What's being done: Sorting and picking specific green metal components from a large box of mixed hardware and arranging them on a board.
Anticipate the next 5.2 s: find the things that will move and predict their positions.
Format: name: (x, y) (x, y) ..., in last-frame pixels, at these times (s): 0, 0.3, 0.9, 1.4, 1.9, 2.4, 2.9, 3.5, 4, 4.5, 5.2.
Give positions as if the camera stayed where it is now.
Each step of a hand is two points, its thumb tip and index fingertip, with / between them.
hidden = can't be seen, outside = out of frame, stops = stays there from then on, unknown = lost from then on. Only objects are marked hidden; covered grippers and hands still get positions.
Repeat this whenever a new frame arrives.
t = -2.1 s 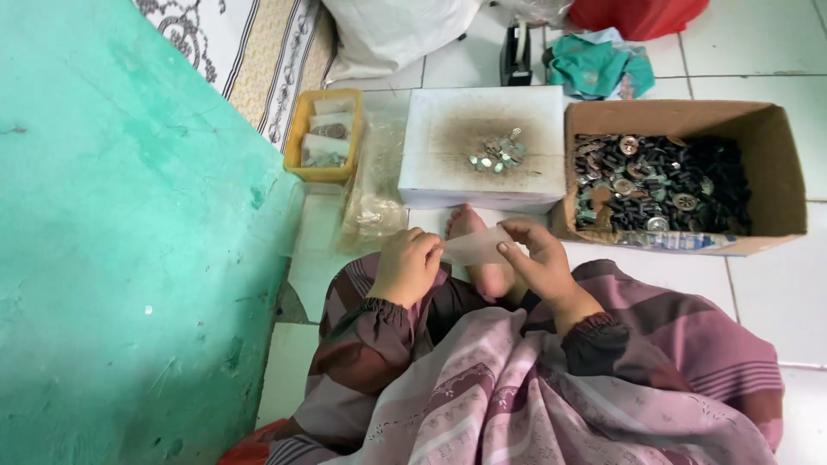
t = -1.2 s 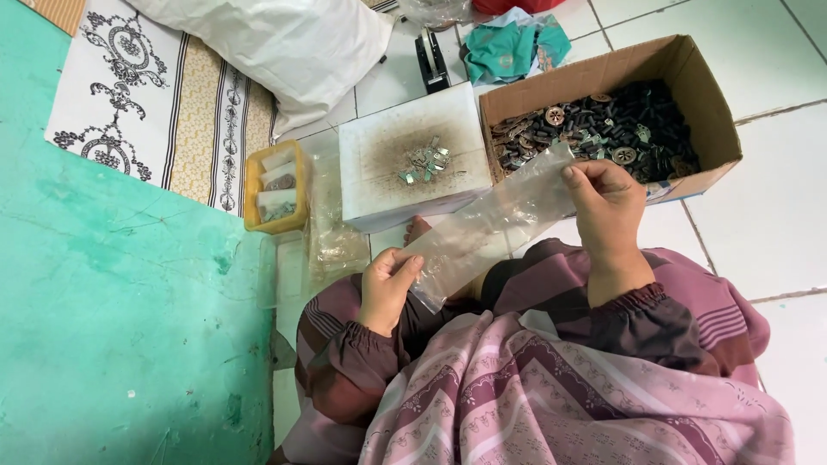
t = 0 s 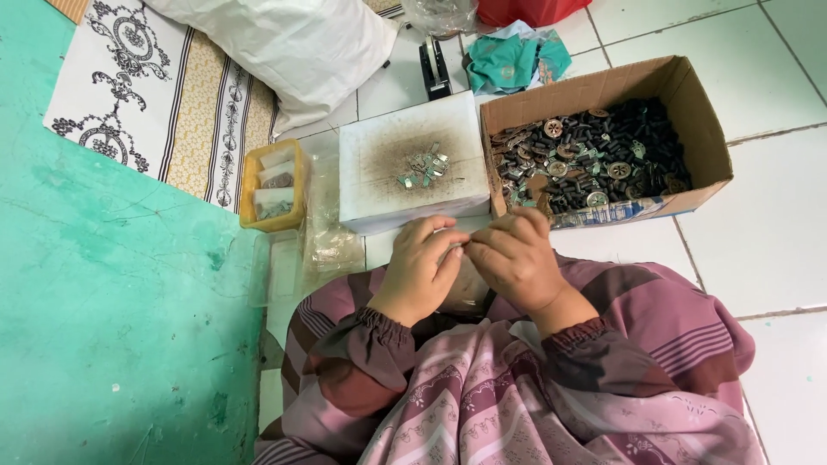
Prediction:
clear plastic bag: (464, 274) (439, 283) (400, 260) (370, 237) (374, 231) (408, 231) (419, 245) (402, 235) (390, 233) (393, 235) (414, 248)
pinch of green metal pieces: hidden hidden hidden hidden (445, 166) (429, 154) hidden hidden hidden hidden hidden
left hand: (458, 247)/(466, 237) (431, 262)/(430, 264) (375, 258)/(385, 249) (349, 241)/(359, 222) (354, 231)/(362, 210) (389, 227)/(398, 207) (404, 232)/(419, 212) (384, 240)/(396, 216) (372, 240)/(386, 217) (375, 242)/(388, 218) (402, 248)/(415, 223)
right hand: (469, 239)/(467, 250) (441, 270)/(446, 275) (435, 219)/(434, 208) (432, 181)/(443, 159) (453, 171)/(456, 174) (434, 153)/(433, 152) (408, 229)/(398, 218) (436, 176)/(433, 168) (429, 177)/(435, 168) (443, 163)/(445, 160) (411, 241)/(397, 233)

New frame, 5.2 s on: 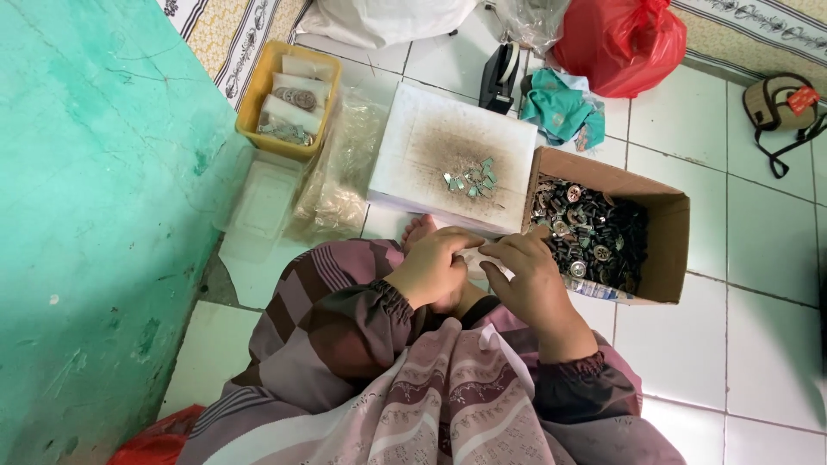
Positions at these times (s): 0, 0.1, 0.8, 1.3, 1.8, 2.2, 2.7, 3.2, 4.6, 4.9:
clear plastic bag: (476, 264) (481, 260) (465, 250) (464, 247) (471, 247) (483, 246) (466, 254) (456, 245) (475, 261) (467, 258)
pinch of green metal pieces: hidden hidden (489, 181) (491, 185) (486, 236) (495, 224) hidden hidden hidden hidden
left hand: (463, 258)/(487, 241) (462, 260)/(487, 243) (441, 247)/(464, 228) (440, 244)/(464, 226) (453, 248)/(475, 226) (464, 244)/(490, 223) (445, 250)/(471, 232) (432, 241)/(458, 220) (451, 257)/(478, 236) (441, 256)/(467, 236)
right hand: (487, 262)/(482, 251) (504, 245)/(500, 235) (471, 191)/(497, 171) (492, 186)/(495, 183) (479, 244)/(485, 235) (503, 232)/(502, 224) (457, 181)/(483, 157) (469, 180)/(474, 171) (498, 207)/(498, 197) (472, 199)/(474, 168)

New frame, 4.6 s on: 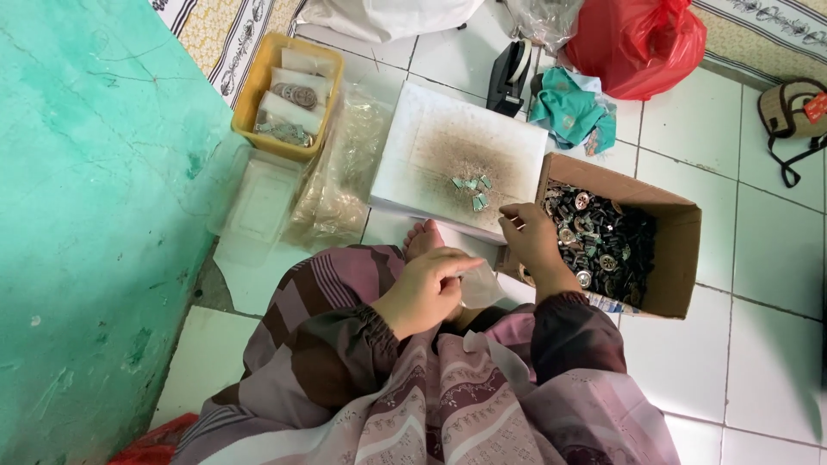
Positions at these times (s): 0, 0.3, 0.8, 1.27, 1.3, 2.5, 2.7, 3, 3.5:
clear plastic bag: (479, 285) (471, 282) (469, 279) (471, 277) (471, 277) (467, 267) (466, 270) (467, 275) (479, 269)
pinch of green metal pieces: hidden (479, 190) (483, 187) (495, 206) (496, 217) hidden hidden hidden hidden
left hand: (455, 280)/(484, 260) (443, 277)/(472, 257) (442, 276)/(470, 256) (447, 275)/(472, 255) (447, 274)/(472, 254) (441, 264)/(469, 245) (442, 267)/(470, 247) (443, 273)/(470, 254) (457, 264)/(482, 243)
right hand: (503, 220)/(503, 209) (476, 208)/(478, 175) (486, 193)/(485, 189) (501, 213)/(504, 206) (502, 221)/(506, 213) (484, 191)/(489, 187) (490, 192)/(492, 188) (506, 191)/(504, 190) (509, 218)/(513, 206)

